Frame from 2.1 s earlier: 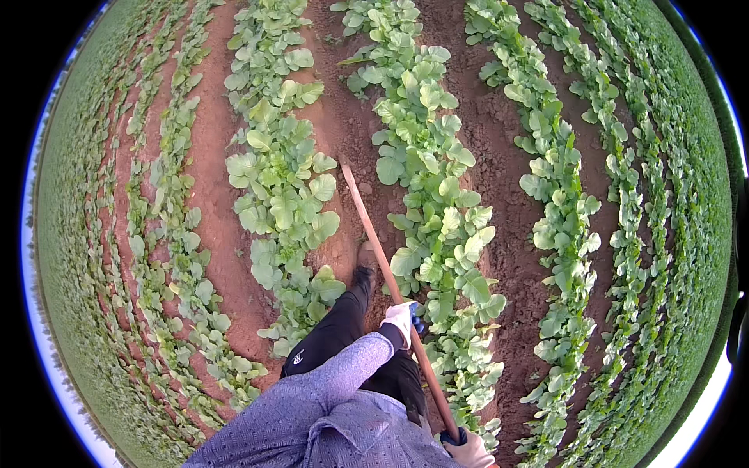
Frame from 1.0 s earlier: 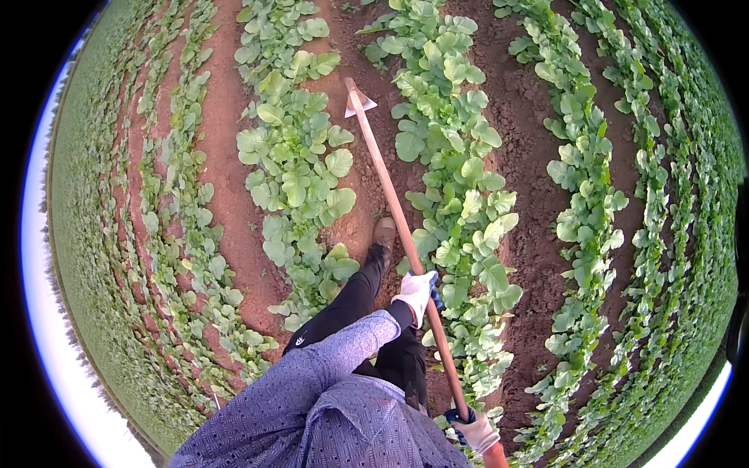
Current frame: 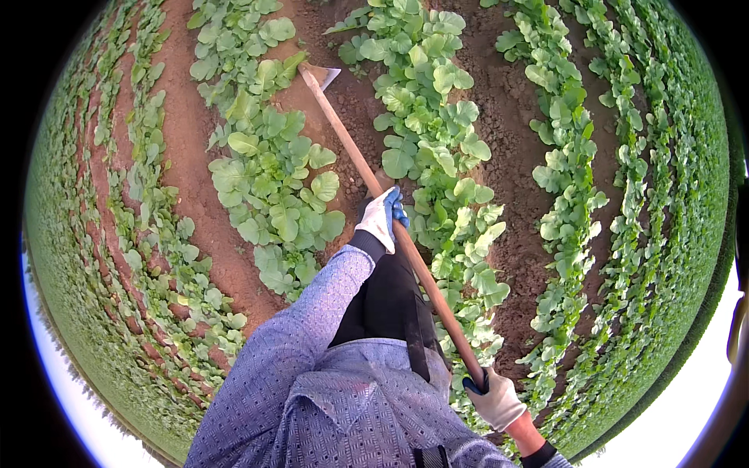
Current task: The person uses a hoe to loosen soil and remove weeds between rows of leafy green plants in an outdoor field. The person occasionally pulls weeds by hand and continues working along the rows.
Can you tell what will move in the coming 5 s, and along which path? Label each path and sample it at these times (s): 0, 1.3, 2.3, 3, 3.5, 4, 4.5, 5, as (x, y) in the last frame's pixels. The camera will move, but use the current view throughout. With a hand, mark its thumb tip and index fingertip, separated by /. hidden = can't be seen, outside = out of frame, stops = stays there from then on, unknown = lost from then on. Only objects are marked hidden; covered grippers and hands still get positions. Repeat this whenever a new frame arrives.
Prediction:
wooden-handled hoe: (384, 201) (353, 132) (353, 124) (348, 80) (345, 87) (364, 115) (326, 1) (337, 30)
left hand: (395, 188)/(396, 198) (398, 172)/(404, 168) (405, 175)/(410, 172) (362, 75)/(360, 81) (363, 88)/(359, 97) (389, 135)/(388, 141) outside/(334, 6) (359, 46)/(356, 50)
right hand: (467, 385)/(483, 382) (391, 127)/(386, 131) (350, 97)/(352, 102) (419, 239)/(427, 246) (429, 244)/(438, 247) (463, 292)/(476, 295) (377, 124)/(391, 133) (407, 112)/(431, 130)

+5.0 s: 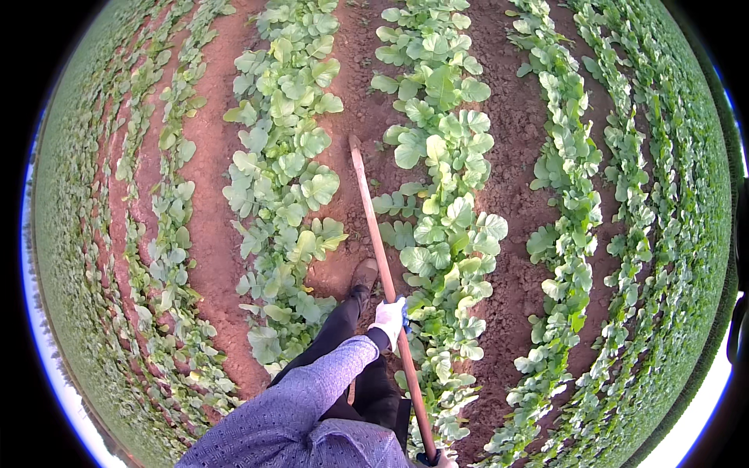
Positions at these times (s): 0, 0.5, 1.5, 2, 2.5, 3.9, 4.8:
wooden-handled hoe: (390, 290) (384, 237) (391, 209) (399, 185) (381, 156) (391, 157) (392, 151)
left hand: (404, 297)/(401, 306) (402, 242)/(394, 250) (414, 220)/(413, 227) (418, 193)/(411, 199) (402, 165)/(402, 173) (417, 170)/(416, 177) (421, 194)/(426, 197)
right hand: (421, 452)/(432, 449) (410, 419)/(426, 419) (429, 418)/(448, 407) (433, 422)/(449, 413) (398, 125)/(410, 124) (339, 100)/(348, 103) (329, 118)/(333, 124)

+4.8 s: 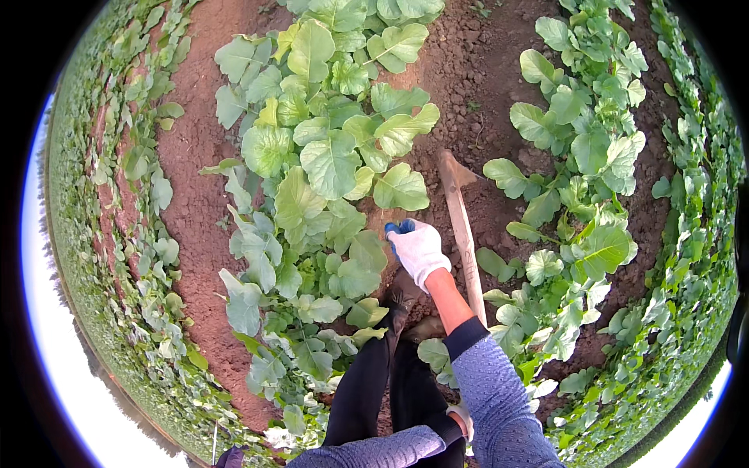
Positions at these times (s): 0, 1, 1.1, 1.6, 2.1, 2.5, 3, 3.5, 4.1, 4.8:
wooden-handled hoe: (473, 287) (490, 368) (472, 297) (461, 293) (555, 158) (511, 239) hidden hidden hidden hidden
small green weed sprig: hidden (401, 84) (434, 77) (457, 101) hidden hidden hidden hidden hidden hidden
left hand: (493, 398)/(497, 396) (507, 390)/(513, 396) (503, 390)/(509, 396) (487, 386)/(500, 378) (593, 163)/(576, 166) (511, 261)/(497, 274) outside unknown
right hand: (390, 229)/(396, 239) (389, 86)/(387, 84) (419, 84)/(415, 81) (505, 440)/(514, 422) outside/(472, 456) outside unknown

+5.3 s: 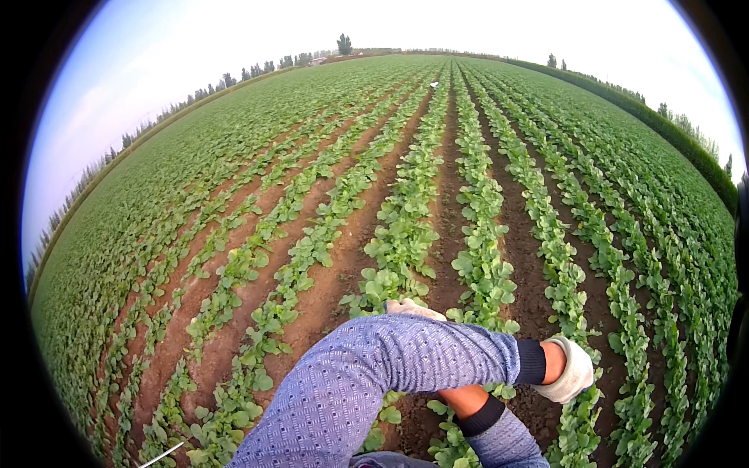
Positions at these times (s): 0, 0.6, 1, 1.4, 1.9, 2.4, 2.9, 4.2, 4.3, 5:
wooden-handled hoe: hidden hidden hidden hidden (456, 460) hidden hidden (448, 390) (445, 383) (462, 377)
left hand: (567, 394)/(564, 384) (565, 395)/(566, 386) (568, 398)/(565, 391) (562, 396)/(561, 390) (560, 404)/(562, 393) (554, 417)/(555, 402) (538, 418)/(541, 405) (386, 412)/(385, 418) (399, 404)/(400, 412) (468, 384)/(467, 387)
right hand: (382, 343)/(394, 321) (386, 342)/(394, 319) (389, 337)/(396, 315) (384, 340)/(388, 318) (376, 344)/(377, 324) (369, 351)/(364, 324) (376, 376)/(372, 348) (450, 449)/(467, 426) (449, 444)/(466, 420) (528, 438)/(539, 418)

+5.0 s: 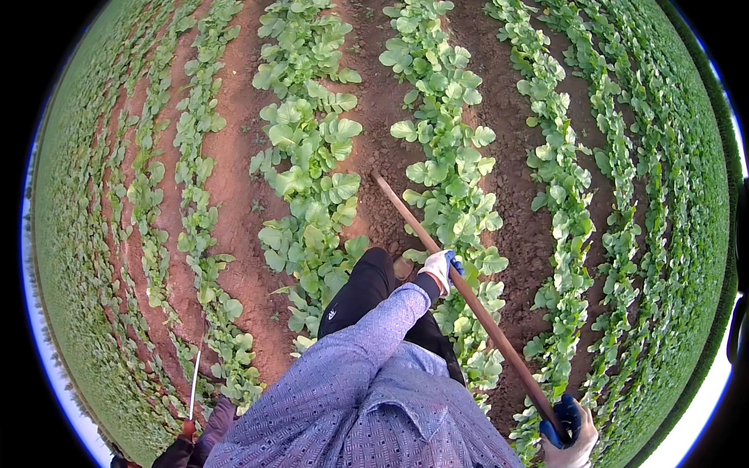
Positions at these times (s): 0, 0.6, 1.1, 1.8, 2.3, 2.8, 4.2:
wooden-handled hoe: (456, 281) (421, 224) (413, 117) (417, 157) (406, 156) (409, 151) (417, 107)
left hand: (460, 257)/(460, 262) (426, 216)/(425, 222) (424, 125)/(421, 131) (437, 173)/(439, 178) (436, 174)/(440, 177) (444, 170)/(446, 173) (429, 115)/(429, 120)
right hand: (552, 431)/(569, 406) (482, 385)/(495, 381) (470, 281)/(481, 288) (437, 115)/(429, 121) (402, 121)/(400, 124) (410, 84)/(416, 88) (473, 217)/(481, 219)

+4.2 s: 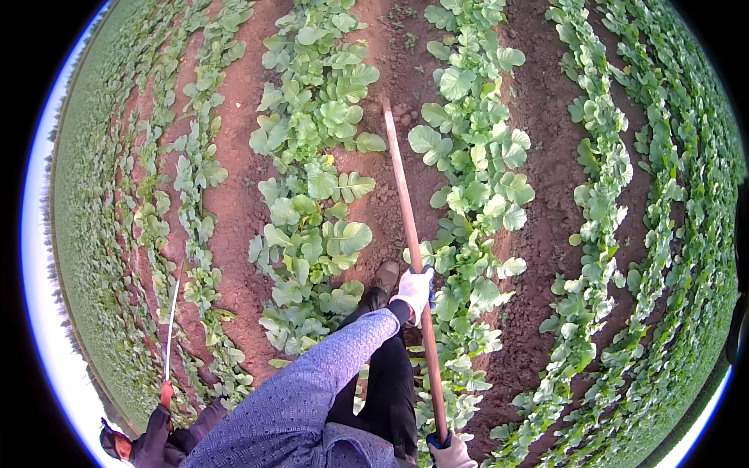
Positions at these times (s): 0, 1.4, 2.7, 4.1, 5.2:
wooden-handled hoe: (415, 260) (390, 135) (400, 69) (407, 209) (410, 53)
left hand: (432, 266)/(428, 275) (415, 154)/(409, 160) (407, 79)/(406, 84) (432, 285)/(426, 298) (420, 62)/(415, 67)
right hand: (426, 440)/(437, 432) (436, 381)/(446, 374) (389, 194)/(401, 206) (425, 456)/(439, 445) (422, 249)/(431, 251)

